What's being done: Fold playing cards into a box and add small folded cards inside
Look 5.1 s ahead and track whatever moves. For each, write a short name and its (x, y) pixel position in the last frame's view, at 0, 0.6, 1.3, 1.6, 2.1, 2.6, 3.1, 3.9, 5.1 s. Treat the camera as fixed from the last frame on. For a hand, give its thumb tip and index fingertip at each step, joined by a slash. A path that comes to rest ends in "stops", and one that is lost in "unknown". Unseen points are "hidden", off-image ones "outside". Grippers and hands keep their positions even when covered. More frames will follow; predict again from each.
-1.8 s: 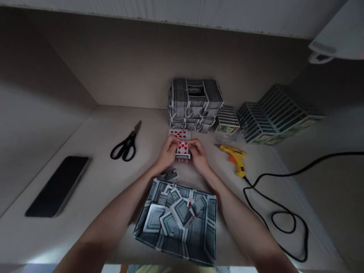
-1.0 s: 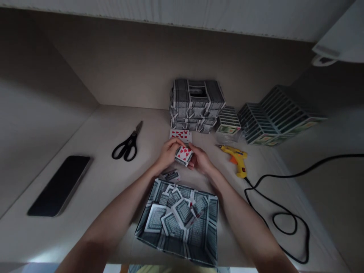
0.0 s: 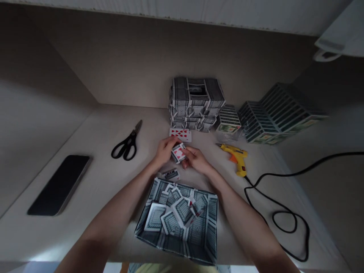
left hand: (177, 138)/(180, 145) (186, 146)/(185, 148) (184, 145)/(183, 148) (183, 145)/(182, 146) (182, 146)/(182, 147) (182, 145)/(182, 146) (181, 143)/(181, 144) (181, 145)/(181, 146) (181, 141)/(178, 147)
right hand: (182, 150)/(181, 156) (179, 151)/(177, 152) (182, 148)/(180, 152) (182, 147)/(181, 151) (184, 147)/(180, 151) (183, 147)/(181, 152) (184, 147)/(182, 152) (183, 147)/(183, 153) (181, 148)/(184, 145)

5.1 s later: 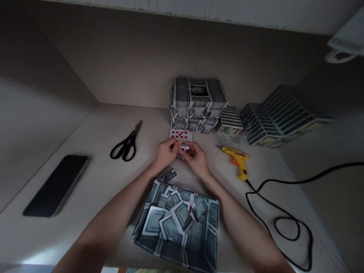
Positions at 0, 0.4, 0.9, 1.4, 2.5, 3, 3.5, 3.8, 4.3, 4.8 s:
left hand: (181, 143)/(178, 149) (182, 142)/(179, 148) (183, 144)/(179, 151) (183, 144)/(179, 150) (186, 149)/(185, 148) (183, 150)/(186, 148) (184, 148)/(183, 142) (184, 149)/(184, 146) (180, 151)/(184, 145) (183, 150)/(185, 147)
right hand: (181, 151)/(184, 147) (184, 152)/(183, 151) (186, 147)/(184, 151) (187, 151)/(183, 149) (191, 149)/(188, 148) (193, 151)/(188, 149) (194, 147)/(192, 146) (193, 147)/(191, 147) (194, 146)/(191, 145) (191, 148)/(188, 148)

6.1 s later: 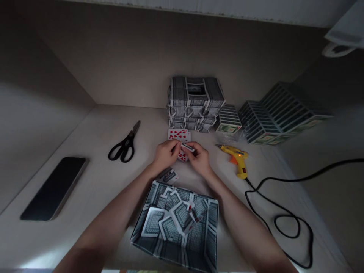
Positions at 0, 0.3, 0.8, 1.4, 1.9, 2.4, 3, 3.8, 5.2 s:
left hand: (180, 145)/(180, 148) (180, 147)/(181, 140) (178, 148)/(184, 144) (174, 147)/(182, 140) (182, 147)/(182, 147) (180, 147)/(182, 144) (178, 146)/(181, 143) (177, 146)/(179, 144) (181, 147)/(182, 141)
right hand: (184, 149)/(184, 147) (188, 145)/(188, 146) (192, 144)/(187, 148) (187, 145)/(187, 146) stops

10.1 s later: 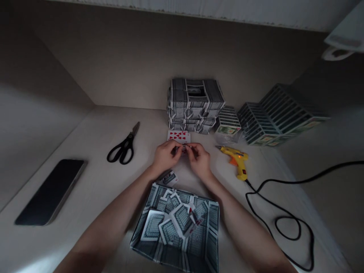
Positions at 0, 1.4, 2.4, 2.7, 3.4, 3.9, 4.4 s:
left hand: (181, 149)/(181, 149) (179, 145)/(182, 145) (183, 150)/(182, 150) (180, 147)/(179, 138) (178, 147)/(183, 146) (178, 149)/(182, 140) (181, 148)/(181, 147)

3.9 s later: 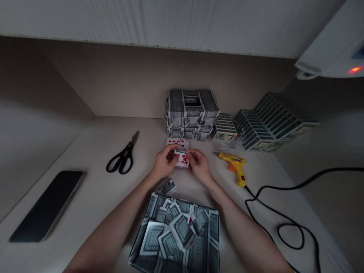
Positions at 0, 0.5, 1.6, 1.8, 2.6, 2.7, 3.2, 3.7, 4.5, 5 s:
left hand: (177, 156)/(181, 148) (180, 156)/(180, 155) (178, 156)/(182, 153) (178, 155)/(182, 153) (174, 154)/(177, 152) (174, 153)/(177, 152) (176, 153)/(179, 149) (174, 153)/(177, 148) (176, 155)/(180, 151) (128, 143)/(128, 137)
right hand: (187, 154)/(186, 153) (186, 156)/(187, 155) (188, 156)/(187, 156) (189, 157)/(186, 157) (190, 156)/(187, 155) (190, 155)/(187, 154) (185, 157)/(184, 152) (190, 153)/(187, 160) (184, 155)/(181, 154) (191, 151)/(186, 151)

